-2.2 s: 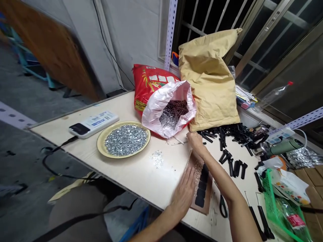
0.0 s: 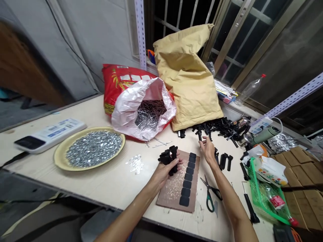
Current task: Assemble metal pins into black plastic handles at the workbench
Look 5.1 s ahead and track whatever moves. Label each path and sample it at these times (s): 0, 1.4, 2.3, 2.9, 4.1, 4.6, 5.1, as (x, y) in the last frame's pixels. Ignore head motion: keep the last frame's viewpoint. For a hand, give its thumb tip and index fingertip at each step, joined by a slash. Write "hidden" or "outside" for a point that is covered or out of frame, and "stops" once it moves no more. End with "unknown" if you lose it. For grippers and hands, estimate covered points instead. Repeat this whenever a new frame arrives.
bunch of black plastic handles: (169, 159) (139, 166) (132, 168) (140, 170) (149, 167) (147, 164) (146, 162)
thin metal pin: hidden (159, 140) (166, 138) hidden hidden hidden hidden
thin metal pin: hidden hidden hidden hidden hidden (158, 142) (153, 151)
left hand: (181, 157)/(179, 154) (153, 164)/(153, 165) (145, 170)/(147, 168) (148, 173)/(150, 170) (154, 173)/(153, 172) (153, 170)/(152, 168) (155, 167)/(156, 165)
right hand: (200, 142)/(201, 138) (166, 142)/(164, 144) (172, 144)/(170, 144) (158, 155)/(153, 147) (153, 155)/(154, 150) (162, 142)/(161, 145) (156, 151)/(161, 147)

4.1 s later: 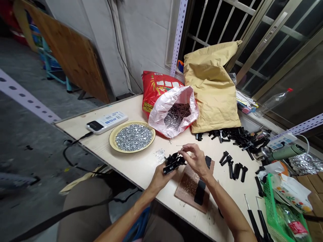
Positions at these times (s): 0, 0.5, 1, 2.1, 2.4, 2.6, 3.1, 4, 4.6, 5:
bunch of black plastic handles: (173, 163) (171, 160) (171, 158) (164, 155) (175, 160) (175, 161) (180, 165) (167, 150) (162, 150) (164, 149)
thin metal pin: hidden (179, 143) (182, 149) hidden hidden hidden hidden hidden hidden hidden
thin metal pin: hidden hidden hidden (187, 140) (185, 152) (183, 155) hidden hidden hidden hidden
left hand: (177, 169)/(174, 168) (176, 166)/(174, 164) (179, 163)/(178, 162) (168, 160)/(166, 161) (172, 164)/(174, 163) (170, 166)/(174, 164) (181, 170)/(181, 169) (176, 155)/(175, 153) (173, 154)/(172, 155) (168, 155)/(166, 153)
right hand: (181, 152)/(181, 149) (182, 143)/(180, 146) (185, 149)/(188, 147) (192, 143)/(189, 143) (192, 147)/(188, 149) (190, 150)/(186, 152) (188, 159)/(187, 140) (195, 147)/(191, 147) (178, 128)/(175, 128) (185, 127)/(182, 127)

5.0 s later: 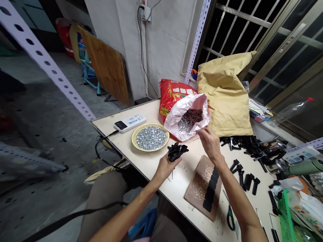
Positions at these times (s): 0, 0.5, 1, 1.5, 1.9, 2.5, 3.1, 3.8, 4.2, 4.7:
bunch of black plastic handles: (177, 152) (187, 158) (191, 162) (191, 151) (192, 154) (187, 160) (194, 161) (184, 158) stops
left hand: (181, 158)/(179, 155) (189, 167)/(187, 165) (194, 170)/(192, 168) (195, 151)/(192, 148) (196, 155)/(193, 157) (193, 160)/(189, 158) (195, 163)/(191, 159) (194, 159)/(189, 158) (192, 163)/(187, 163) (194, 158)/(189, 158)
right hand: (198, 132)/(194, 132) (197, 152)/(194, 153) (199, 156)/(193, 153) (191, 160)/(187, 150) (184, 159)/(187, 161) (185, 164)/(187, 158) (192, 163)/(191, 160) (204, 160)/(203, 159) (192, 163)/(195, 156) (191, 176)/(182, 173)

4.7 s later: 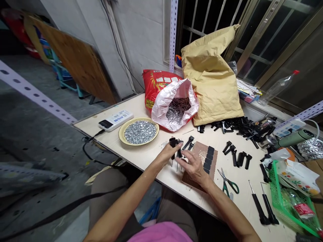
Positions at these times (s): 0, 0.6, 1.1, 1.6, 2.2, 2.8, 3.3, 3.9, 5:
bunch of black plastic handles: (176, 146) (189, 146) stops
black handle with metal pin: hidden hidden (201, 149) (192, 150) (188, 150) (189, 151) (192, 155) (193, 157) (220, 162)
left hand: (185, 144)/(181, 145) (186, 148)/(189, 153) (166, 143)/(169, 146) (172, 143)/(172, 144) (180, 144)/(176, 146) (182, 146)/(179, 145) (183, 149)/(182, 147) (185, 151)/(185, 150) (192, 157)/(191, 151)
right hand: (184, 160)/(175, 159) (189, 164)/(182, 163) (199, 147)/(197, 143) (191, 148)/(185, 144) (186, 150)/(179, 145) (187, 151)/(180, 146) (188, 152)/(185, 152) (188, 152)/(188, 155) (206, 155)/(202, 155)

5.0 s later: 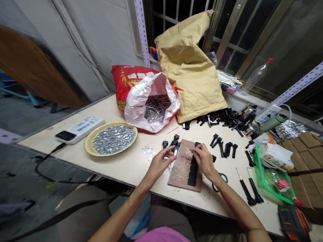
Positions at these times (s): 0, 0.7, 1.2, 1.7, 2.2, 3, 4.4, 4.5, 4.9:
black handle with metal pin: (206, 155) (217, 169) (211, 165) hidden hidden hidden hidden hidden hidden
black handle with metal pin: (165, 145) (165, 145) (165, 145) (165, 145) (165, 149) (172, 154) (187, 163) stops
left hand: (176, 156)/(176, 149) (180, 167)/(186, 158) (177, 167)/(186, 158) (181, 168)/(187, 162) (146, 154)/(150, 153) (157, 149)/(155, 152) (168, 159)/(167, 158) stops
right hand: (192, 151)/(188, 151) (200, 156)/(197, 159) (197, 162)/(194, 165) (253, 234)/(257, 240) (164, 165)/(162, 169) (169, 151)/(162, 150) (171, 161)/(171, 161) stops

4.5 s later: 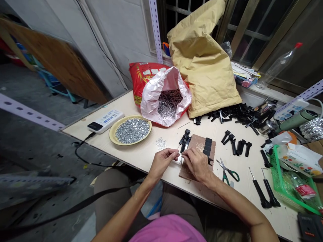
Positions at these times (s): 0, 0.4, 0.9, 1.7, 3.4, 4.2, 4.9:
black handle with metal pin: (199, 159) (197, 159) (195, 158) (225, 153) hidden hidden hidden
black handle with metal pin: hidden hidden hidden hidden hidden (186, 130) (200, 140)
left hand: (180, 152)/(178, 152) (180, 152)/(180, 152) (181, 151)/(180, 151) (191, 160)/(190, 151) (192, 160)/(196, 154) (166, 136)/(169, 136) (176, 134)/(178, 135)
right hand: (182, 154)/(182, 156) (182, 154)/(182, 156) (182, 154)/(181, 156) (212, 143)/(210, 145) (271, 223)/(281, 237) (175, 138)/(176, 141) (193, 137)/(191, 138)

